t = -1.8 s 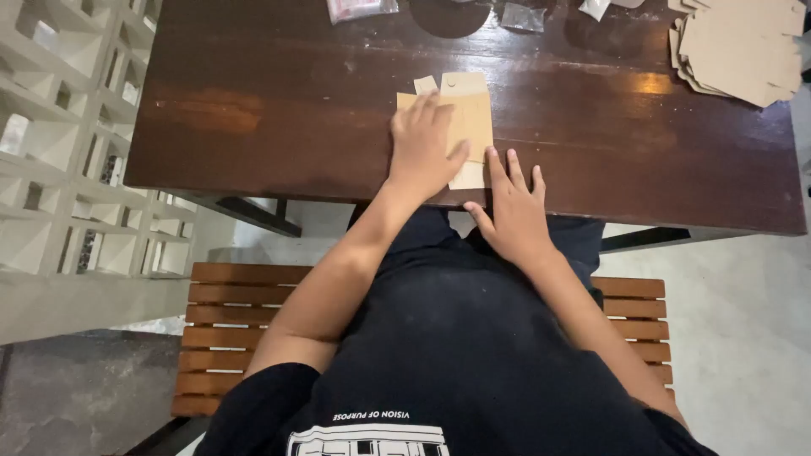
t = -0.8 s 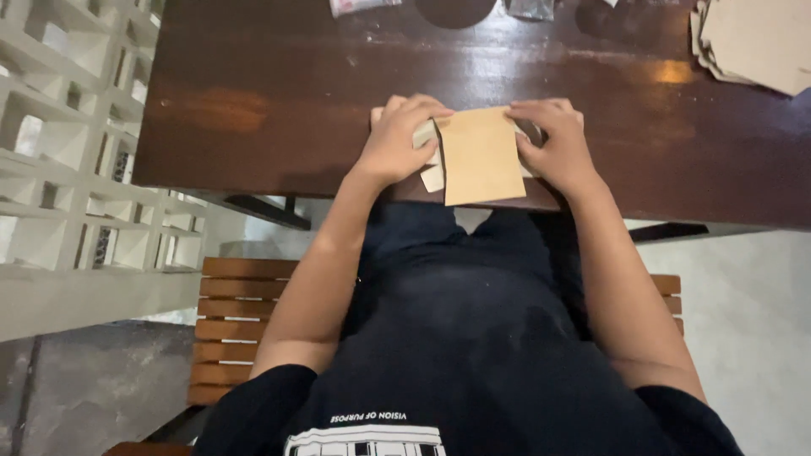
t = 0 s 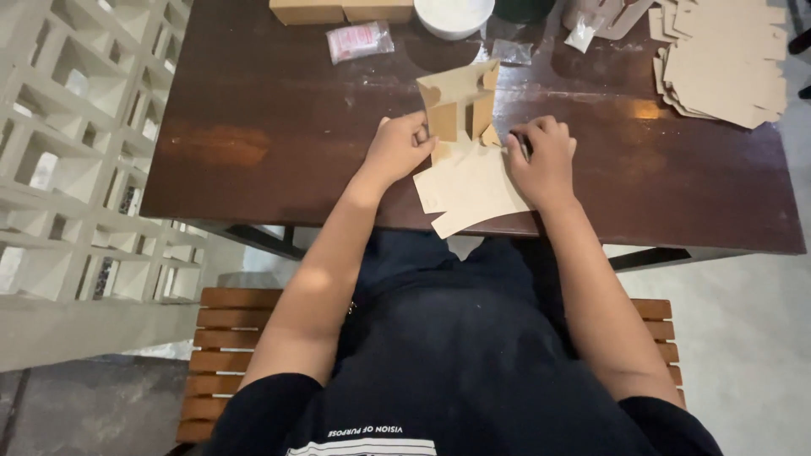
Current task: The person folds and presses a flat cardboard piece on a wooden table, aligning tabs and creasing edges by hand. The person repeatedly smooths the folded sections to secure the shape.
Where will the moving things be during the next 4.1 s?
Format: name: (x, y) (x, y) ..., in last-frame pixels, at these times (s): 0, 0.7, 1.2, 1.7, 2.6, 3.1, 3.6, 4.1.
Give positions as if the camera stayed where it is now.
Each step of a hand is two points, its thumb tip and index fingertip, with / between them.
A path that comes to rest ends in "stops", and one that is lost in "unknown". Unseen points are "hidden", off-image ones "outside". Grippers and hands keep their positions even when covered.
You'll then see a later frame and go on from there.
flat die-cut cardboard box blank: (466, 155) (456, 149) (453, 149) stops
left hand: (438, 141)/(430, 138) (428, 131)/(418, 134) (427, 134)/(416, 107) (424, 132)/(435, 109) stops
right hand: (510, 140)/(514, 135) (497, 177)/(513, 133) (490, 194)/(490, 166) (495, 194)/(499, 182) (490, 180)/(491, 155) (502, 211)/(502, 183) (492, 184)/(492, 161) (495, 185)/(495, 162)

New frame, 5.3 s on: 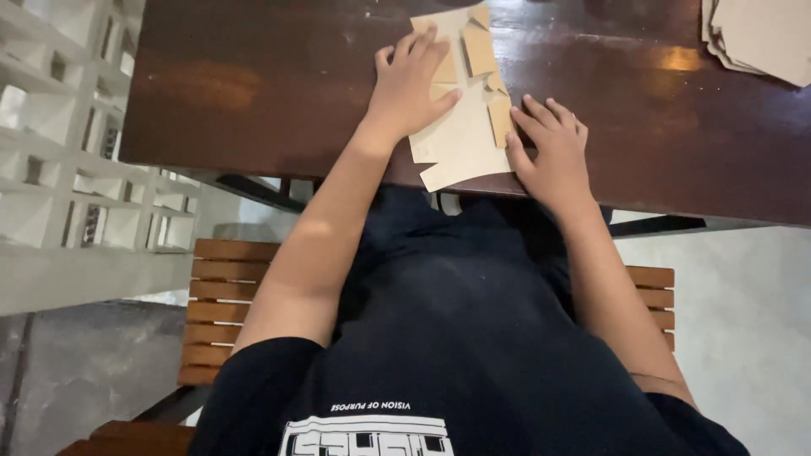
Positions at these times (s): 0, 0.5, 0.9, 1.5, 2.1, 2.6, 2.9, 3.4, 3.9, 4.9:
flat die-cut cardboard box blank: (461, 99) (464, 98) (461, 96) (462, 96) (462, 94) (460, 95) (463, 92) (463, 91) (466, 93) (457, 61)
left hand: (458, 91)/(448, 46) (459, 89)/(450, 49) (459, 90)/(448, 50) (458, 89)/(450, 47) (459, 89)/(449, 46) (458, 89)/(448, 50) (457, 87)/(458, 51) (402, 257)/(414, 241) (478, 260)/(487, 241) (495, 68)/(488, 48)
right hand: (510, 137)/(512, 112) (508, 138)/(509, 119) (512, 125)/(505, 101) (513, 125)/(507, 112) (512, 123)/(506, 108) (514, 123)/(510, 124) (512, 120)/(507, 108) (513, 116)/(507, 104) (513, 118)/(510, 104) (498, 69)/(512, 75)

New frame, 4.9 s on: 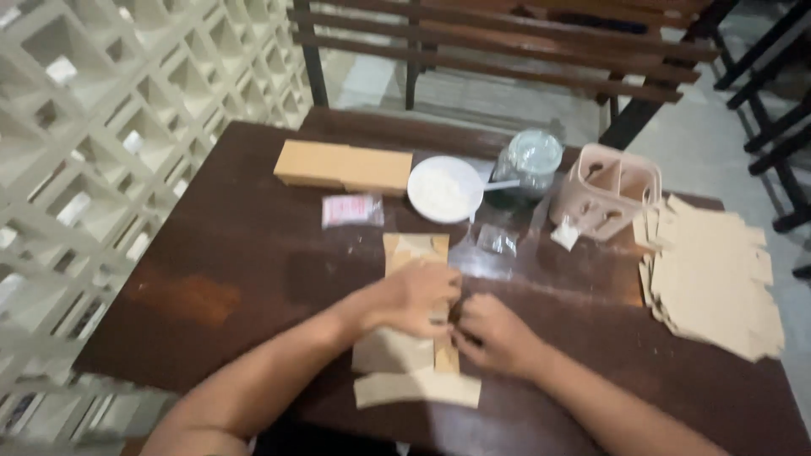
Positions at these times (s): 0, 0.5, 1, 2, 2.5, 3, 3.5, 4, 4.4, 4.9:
flat die-cut cardboard box blank: (416, 319) (415, 299) stops
left hand: (451, 331)/(446, 309) (445, 330)/(461, 288) stops
right hand: (452, 334)/(466, 340) (462, 354)/(454, 354) (461, 358)/(457, 346) (455, 334)/(453, 327) stops

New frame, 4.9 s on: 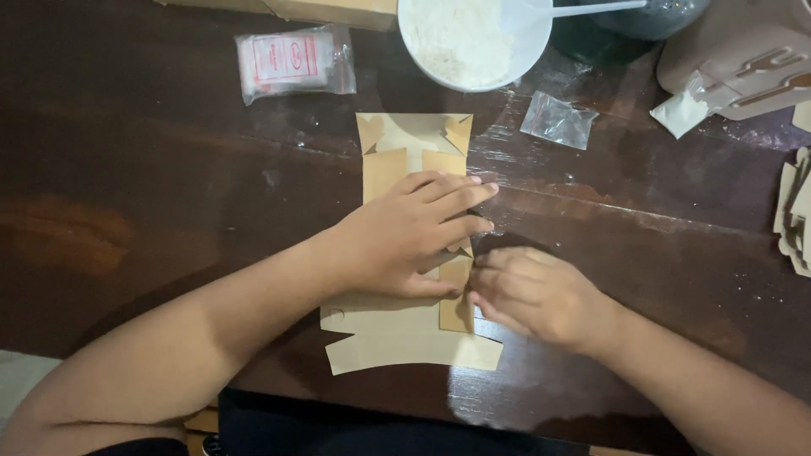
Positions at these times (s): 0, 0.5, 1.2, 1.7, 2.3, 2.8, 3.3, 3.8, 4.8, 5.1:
right hand: (473, 307)/(477, 294) (473, 315)/(476, 307) (472, 331)/(478, 326) (472, 320)/(478, 317) (479, 326)/(475, 312) (474, 341)/(481, 328) (470, 333)/(477, 327) (476, 317)/(476, 302) (476, 329)/(482, 317) (484, 330)/(480, 312)

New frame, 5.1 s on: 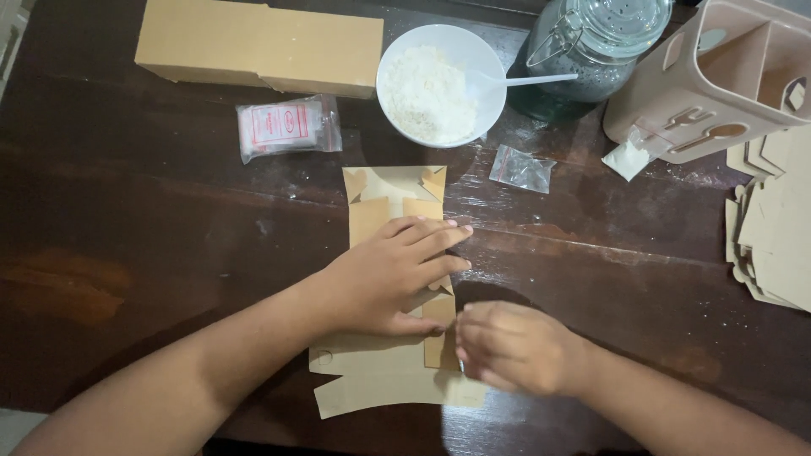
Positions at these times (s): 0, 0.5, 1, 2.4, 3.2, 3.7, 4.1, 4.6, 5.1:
flat die-cut cardboard box blank: (394, 290) (394, 290) (393, 288) (393, 286) (380, 290) (385, 306) (390, 304) (390, 306) (374, 316)
left hand: (443, 330)/(465, 269) (444, 332)/(464, 268) (442, 332)/(464, 268) (436, 325)/(456, 274) (424, 300)/(446, 258) (424, 328)/(446, 274) (429, 322)/(451, 272) (426, 327)/(453, 269) (430, 318)/(434, 262)
right hand: (464, 365)/(459, 347) (454, 380)/(469, 372) (451, 381)/(459, 370) (442, 327)/(470, 318) (432, 351)/(460, 314) (430, 376)/(465, 331) (434, 328)/(476, 315) (429, 340)/(462, 315) outside/(342, 428)

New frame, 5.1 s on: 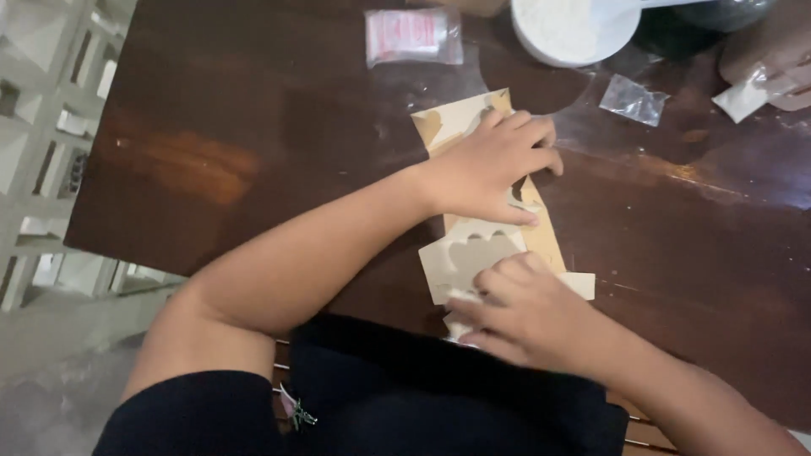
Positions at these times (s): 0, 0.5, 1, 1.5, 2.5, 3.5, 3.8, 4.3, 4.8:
left hand: (536, 224)/(548, 171) (532, 220)/(544, 176) (531, 217)/(543, 177) (531, 218)/(543, 179) (534, 213)/(576, 200) (546, 242)/(591, 201) (543, 239)/(588, 203) (554, 236)/(592, 198) (553, 234)/(590, 199)
right hand: (459, 337)/(459, 305) (438, 319)/(445, 285) (440, 300)/(441, 300) (463, 294)/(454, 273) (430, 352)/(444, 292) (417, 356)/(459, 281) (415, 321)/(458, 254) (415, 340)/(458, 268) (424, 362)/(461, 291)

